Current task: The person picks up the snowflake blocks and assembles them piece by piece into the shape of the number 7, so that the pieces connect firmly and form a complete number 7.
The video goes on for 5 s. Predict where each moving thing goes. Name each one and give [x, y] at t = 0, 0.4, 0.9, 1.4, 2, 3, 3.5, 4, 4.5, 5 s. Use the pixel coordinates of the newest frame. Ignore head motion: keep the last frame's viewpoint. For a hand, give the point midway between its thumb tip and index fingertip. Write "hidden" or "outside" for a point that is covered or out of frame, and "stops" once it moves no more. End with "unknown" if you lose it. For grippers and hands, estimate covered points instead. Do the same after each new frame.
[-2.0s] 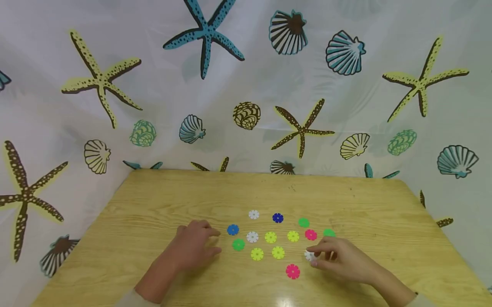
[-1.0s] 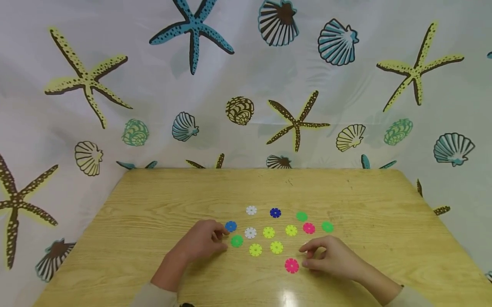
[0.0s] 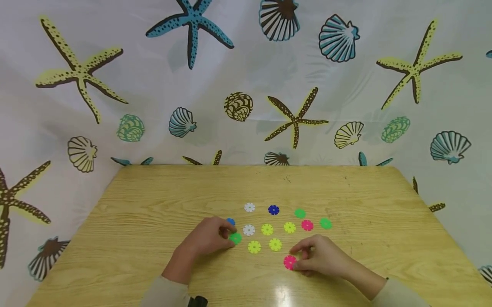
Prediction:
green snowflake block: [235, 238] [235, 238] [233, 233] [234, 234] [238, 230] [243, 232] [247, 232] stops
pink snowflake block: [290, 262] [290, 263] [290, 258] [292, 254] [290, 249] [273, 240] [267, 238] [261, 235] stops
left hand: [224, 231] [224, 230] [221, 227] [223, 223] [227, 220] [233, 222] [236, 222] stops
right hand: [274, 251] [273, 251] [274, 245] [274, 241] [273, 238] [258, 230] [252, 229] [247, 225] stops

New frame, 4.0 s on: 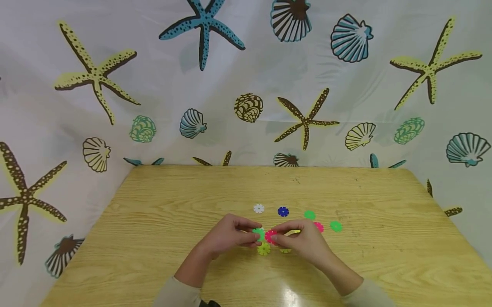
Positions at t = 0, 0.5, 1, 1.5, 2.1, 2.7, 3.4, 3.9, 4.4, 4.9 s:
left hand: [247, 224] [248, 222] [249, 223] [251, 221] [258, 227] [253, 225] stops
right hand: [257, 227] [255, 227] [256, 227] [256, 226] [255, 225] [265, 227] [264, 238] [267, 240] [268, 239] [267, 236]

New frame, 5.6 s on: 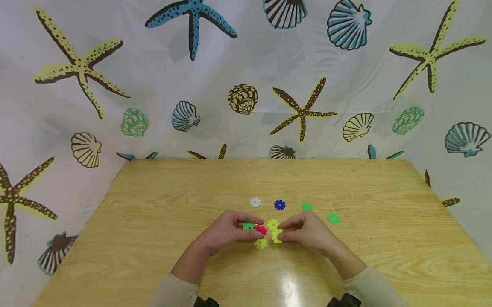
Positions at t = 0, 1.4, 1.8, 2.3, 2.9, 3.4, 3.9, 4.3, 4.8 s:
green snowflake block: [248, 227] [251, 228] [253, 227] [254, 227] [254, 229] [253, 229] [248, 227] [242, 222] [238, 220]
pink snowflake block: [260, 229] [263, 230] [264, 230] [265, 230] [266, 230] [264, 231] [259, 227] [253, 223] [248, 221]
yellow snowflake block: [277, 236] [275, 234] [275, 233] [276, 233] [276, 233] [274, 234] [271, 230] [264, 225] [258, 222]

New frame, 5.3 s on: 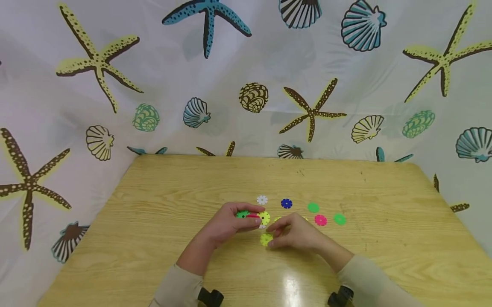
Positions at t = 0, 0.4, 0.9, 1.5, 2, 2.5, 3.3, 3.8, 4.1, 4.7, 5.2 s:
yellow snowflake block: [266, 240] [266, 240] [268, 241] [270, 240] [275, 235] [276, 233] [277, 227] [277, 223] [277, 222] [275, 222] [273, 221]
right hand: [253, 230] [251, 230] [255, 233] [256, 232] [263, 224] [263, 222] [265, 217] [265, 214] [264, 214] [263, 214] [260, 214]

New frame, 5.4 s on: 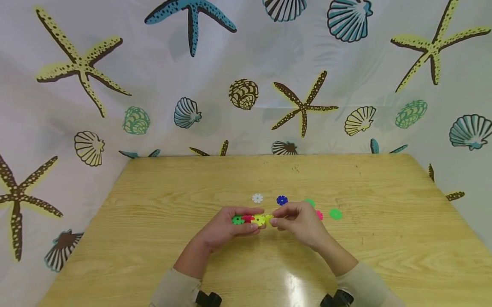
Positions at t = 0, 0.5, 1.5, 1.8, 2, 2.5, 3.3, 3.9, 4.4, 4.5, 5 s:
right hand: [255, 213] [254, 214] [255, 212] [258, 211] [258, 214] [260, 215] [263, 214] [264, 212] [263, 209] stops

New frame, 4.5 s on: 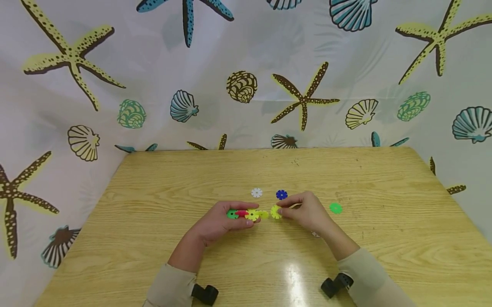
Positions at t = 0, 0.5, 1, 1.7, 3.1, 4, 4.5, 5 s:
green snowflake block: [233, 214] [233, 214] [233, 214] [233, 214] [235, 213] [241, 241] [235, 242] [232, 239]
pink snowflake block: [242, 213] [243, 213] [242, 212] [241, 212] [244, 211] [252, 229] [241, 232] [238, 228]
yellow snowflake block: [252, 215] [253, 214] [251, 213] [251, 213] [255, 211] [257, 225] [247, 220] hidden
yellow snowflake block: [263, 214] [263, 213] [263, 212] [262, 212] [264, 210] [264, 218] [251, 216] [247, 214]
yellow snowflake block: [276, 211] [276, 211] [275, 210] [272, 209] [272, 208] [270, 210] [257, 209] [253, 204]
left hand: [242, 207] [242, 207] [242, 205] [242, 205] [244, 202] [250, 208] [246, 201] [245, 196]
right hand: [262, 203] [261, 201] [261, 201] [259, 201] [260, 200] [259, 198] [250, 196] [251, 198]

